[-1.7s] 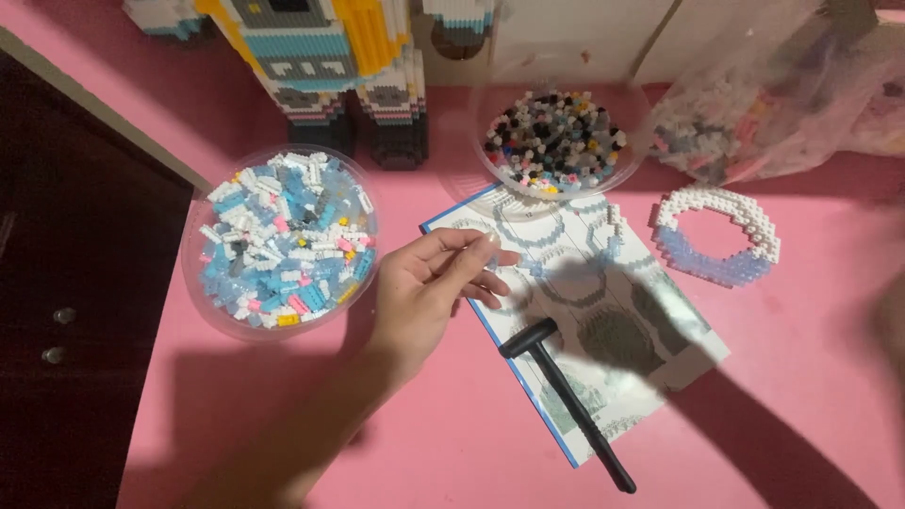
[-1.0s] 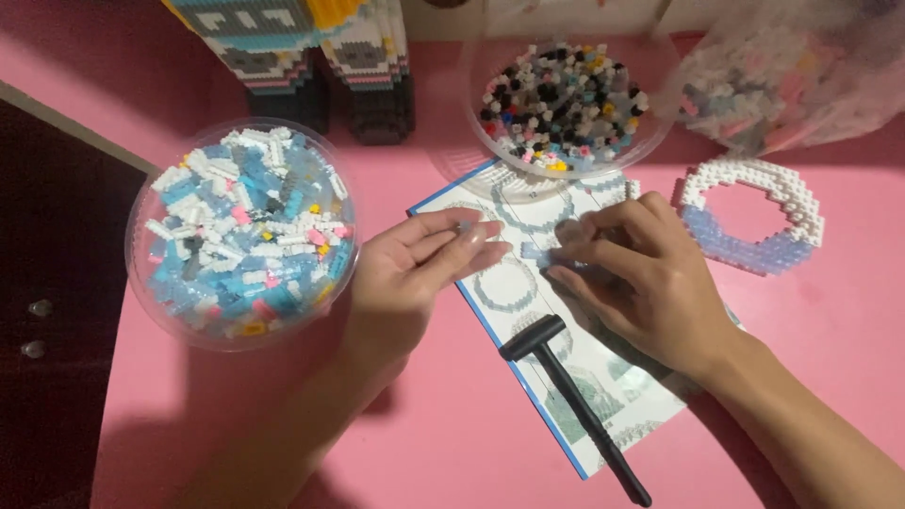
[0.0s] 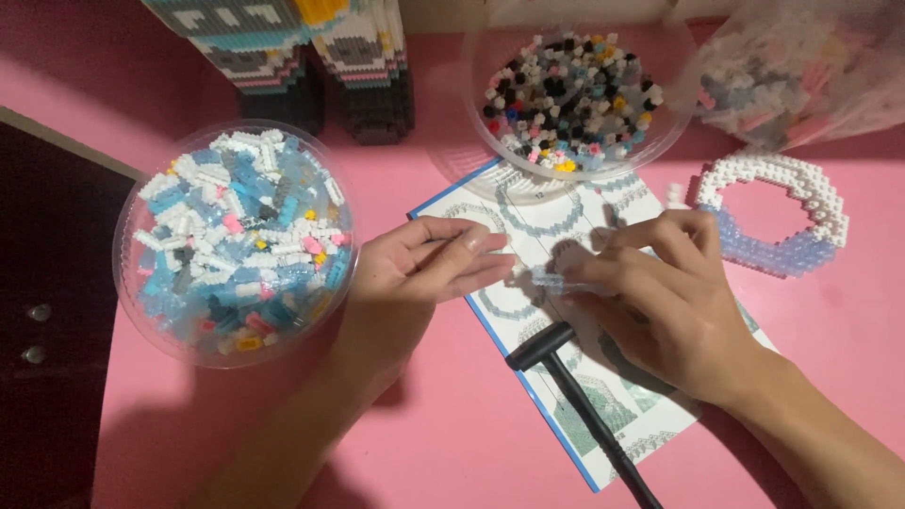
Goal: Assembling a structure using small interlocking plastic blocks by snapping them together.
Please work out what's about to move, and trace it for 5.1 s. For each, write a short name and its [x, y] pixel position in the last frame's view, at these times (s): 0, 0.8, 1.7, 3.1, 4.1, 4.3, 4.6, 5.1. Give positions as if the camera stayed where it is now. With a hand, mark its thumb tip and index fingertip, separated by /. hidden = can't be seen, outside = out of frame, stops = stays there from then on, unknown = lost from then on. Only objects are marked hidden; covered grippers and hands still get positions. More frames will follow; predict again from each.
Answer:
curved blue and white block assembly: [573, 286] [572, 280] [584, 271] [567, 276] [613, 264] stops
small translucent blue block cluster: hidden hidden [494, 236] [479, 228] hidden hidden hidden [468, 216]
long translucent blue block: hidden hidden hidden hidden hidden hidden [314, 167] [739, 243]
left hand: [479, 236]/[484, 234] [481, 226]/[493, 223] [481, 228]/[499, 219] [486, 234]/[498, 226] [462, 236]/[474, 217] [483, 235]/[492, 218] [491, 238]/[499, 223] [475, 223]/[494, 212]
right hand: [569, 291]/[576, 278] [580, 285]/[571, 267] [593, 278]/[589, 243] [564, 292]/[567, 260] [288, 266]/[319, 258] [279, 274]/[309, 256] [335, 192]/[343, 172] [745, 251]/[715, 235]

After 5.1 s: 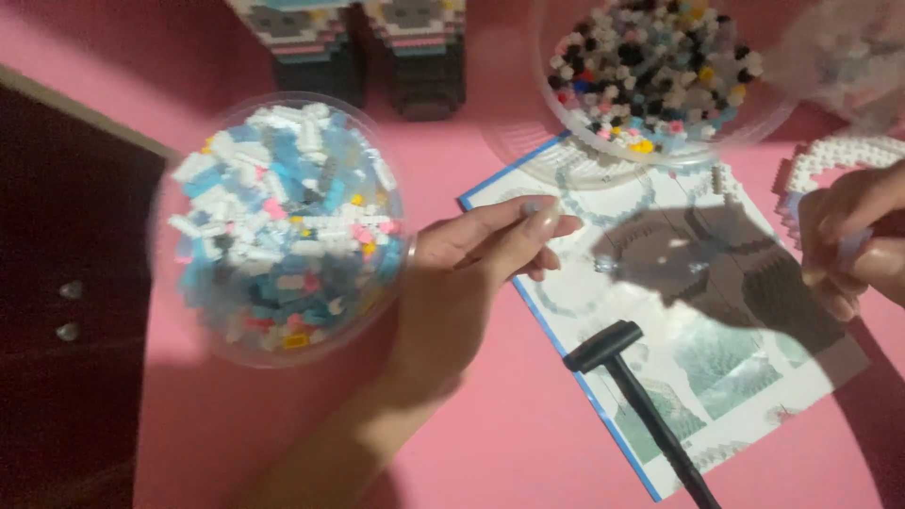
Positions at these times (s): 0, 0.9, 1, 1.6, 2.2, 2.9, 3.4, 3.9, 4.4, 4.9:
small translucent blue block cluster: [533, 209] [535, 218] [535, 218] [561, 228] [624, 290] [621, 299] [615, 301] [614, 300] [610, 299] [604, 293]
long translucent blue block: [853, 247] [831, 227] [832, 231] [753, 242] [651, 283] [632, 285] [624, 289] [619, 289] [619, 292] [612, 284]
left hand: [545, 219]/[560, 204] [548, 237]/[547, 219] [549, 233]/[551, 222] [566, 236]/[585, 233] [606, 290]/[623, 316] [603, 294]/[607, 342] [602, 287]/[617, 336] [600, 287]/[621, 339] [599, 287]/[621, 336] [596, 281]/[613, 331]
right hand: [860, 257]/[821, 237] [823, 237]/[810, 191] [826, 233]/[803, 194] [800, 247]/[774, 240] [681, 294]/[660, 281] [662, 294]/[641, 276] [653, 299]/[650, 299] [647, 294]/[649, 297] [647, 300]/[640, 297] [631, 296]/[636, 293]

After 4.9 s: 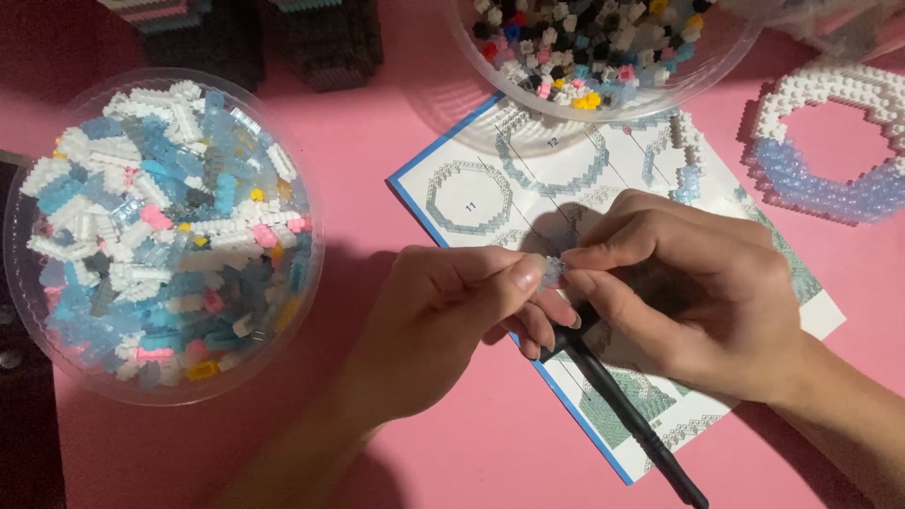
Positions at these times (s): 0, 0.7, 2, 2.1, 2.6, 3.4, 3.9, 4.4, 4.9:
curved blue and white block assembly: [689, 185] [689, 185] [575, 239] [575, 237] [582, 242] [573, 281] stops
small translucent blue block cluster: [546, 277] [559, 292] [490, 209] [490, 211] [505, 217] [537, 260] stops
long translucent blue block: [554, 264] [569, 283] [455, 193] [456, 193] [471, 198] [509, 239] stops
left hand: [533, 265]/[559, 317] [562, 313]/[557, 315] [478, 206]/[499, 208] [478, 205]/[499, 211] [485, 215]/[512, 216] [530, 256]/[540, 262] [527, 260]/[539, 255] [530, 260]/[537, 259] [527, 253]/[539, 262]
right hand: [576, 277]/[582, 272] [601, 293]/[576, 267] [581, 253]/[588, 235] [583, 249]/[587, 229] [572, 262]/[573, 221] [558, 300]/[564, 262] [558, 301]/[568, 267] [556, 300]/[566, 269] [559, 298]/[560, 264]

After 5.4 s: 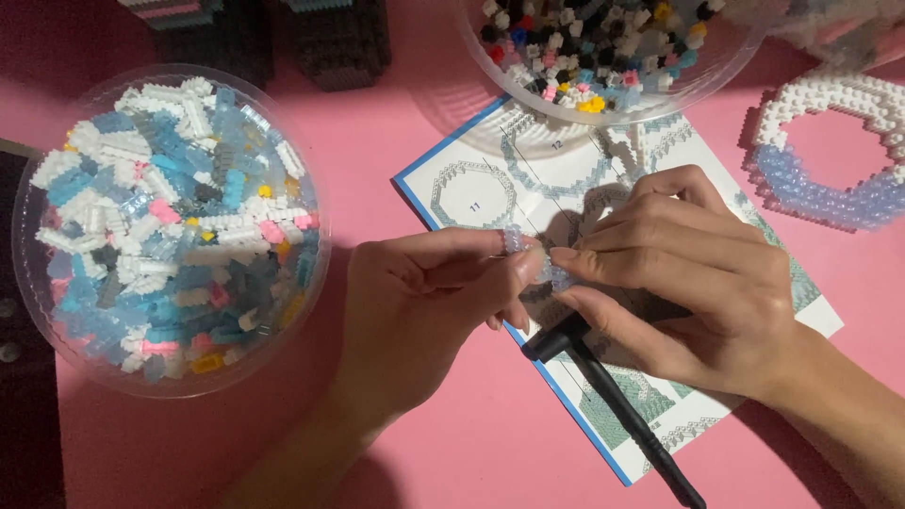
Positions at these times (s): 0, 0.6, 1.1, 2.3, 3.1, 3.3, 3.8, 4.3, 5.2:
curved blue and white block assembly: [564, 280] [563, 279] [550, 267] [669, 248] [626, 239] [623, 239] [632, 258] [640, 254] [665, 256]
small translucent blue block cluster: [542, 264] [539, 265] [532, 258] [514, 253] [495, 250] [501, 249] [509, 253] [509, 254] [531, 268]
long translucent blue block: [512, 240] [511, 240] [506, 234] [491, 232] [461, 230] [459, 218] [471, 235] [477, 234] [491, 221]
left hand: [530, 256]/[540, 256] [529, 260]/[535, 250] [526, 252]/[532, 243] [539, 259]/[542, 285] [547, 268]/[547, 298] [543, 268]/[550, 277] [539, 275]/[539, 255] [523, 259]/[511, 290] [517, 241]/[521, 278]
right hand: [560, 297]/[562, 263] [559, 294]/[562, 261] [548, 269]/[557, 254] [743, 377]/[752, 242] [633, 243]/[626, 241] [615, 255]/[611, 259] [625, 278]/[633, 280] [629, 268]/[633, 270] [649, 260]/[678, 264]

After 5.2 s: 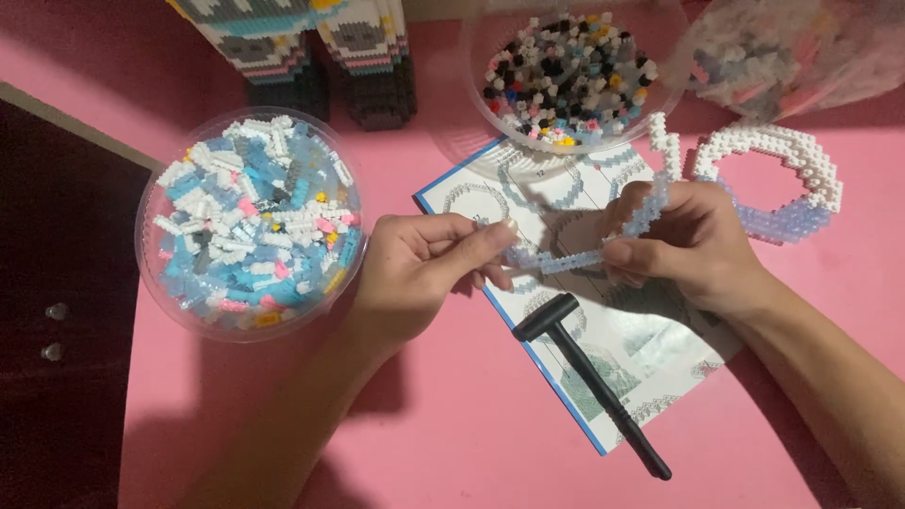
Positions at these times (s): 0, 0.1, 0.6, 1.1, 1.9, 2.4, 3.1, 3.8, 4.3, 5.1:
curved blue and white block assembly: [615, 245] [617, 244] [626, 236] [600, 228] [610, 212] [653, 236] [646, 240] [641, 252] [639, 241] [630, 240]
small translucent blue block cluster: [518, 256] [518, 256] [521, 237] [501, 230] [509, 234] [529, 273] [528, 278] [525, 286] [524, 275] [509, 230]
long translucent blue block: [488, 221] [490, 220] [496, 216] [475, 205] [491, 265] [510, 302] [507, 311] [499, 322] [501, 308] [485, 215]
left hand: [506, 231]/[510, 264] [508, 232]/[509, 265] [483, 213]/[514, 248] [493, 215]/[501, 255] [517, 252]/[521, 201] [513, 272]/[524, 223] [489, 210]/[517, 206] [498, 218]/[519, 211] [487, 211]/[514, 205] [492, 215]/[524, 238]
right hand: [606, 250]/[629, 255] [609, 251]/[630, 255] [621, 242]/[630, 254] [592, 250]/[589, 229] [644, 249]/[603, 216] [690, 262]/[672, 248] [668, 247]/[656, 247] [652, 269]/[651, 257] [659, 257]/[650, 253] [610, 256]/[624, 216]

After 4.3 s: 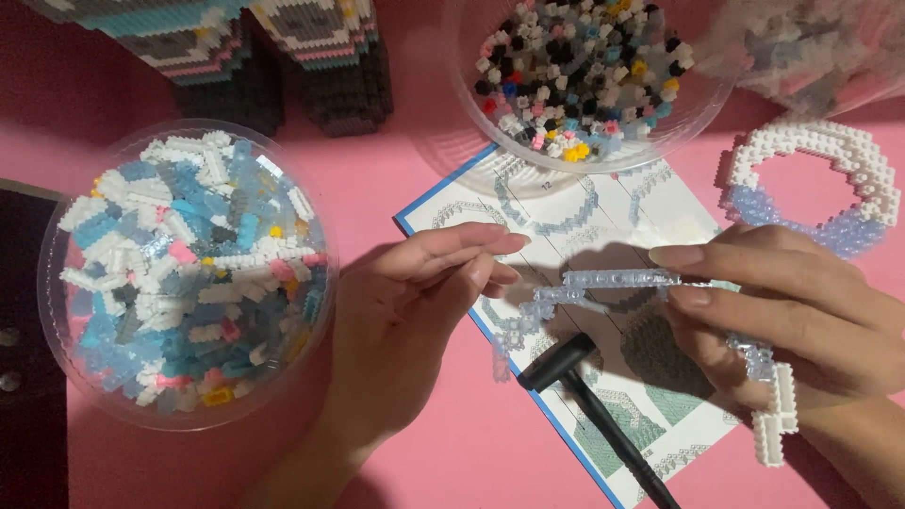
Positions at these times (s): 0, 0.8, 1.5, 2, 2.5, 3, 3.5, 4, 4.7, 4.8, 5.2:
curved blue and white block assembly: [667, 281] [655, 279] [624, 267] stops
small translucent blue block cluster: [526, 318] [507, 262] [502, 259] [501, 255] [501, 261] [503, 255] [502, 254] [503, 256] [497, 258] stops
long translucent blue block: [501, 359] [477, 244] [475, 231] [475, 224] [475, 230] [479, 228] [480, 228] [480, 230] [475, 236] stops
left hand: [482, 259]/[515, 242] [488, 274]/[529, 295] [509, 270]/[524, 288] [491, 262]/[494, 237] [487, 261]/[498, 276] [493, 273]/[490, 243] [500, 276]/[495, 289] [495, 274]/[504, 284] [497, 268]/[499, 243] [499, 267]/[503, 255] [498, 267]/[502, 255]
right hand: [694, 304]/[682, 297] [631, 296]/[648, 248] [630, 281]/[664, 193] [626, 278]/[674, 201] [627, 282]/[677, 203] [633, 276]/[681, 197] stops

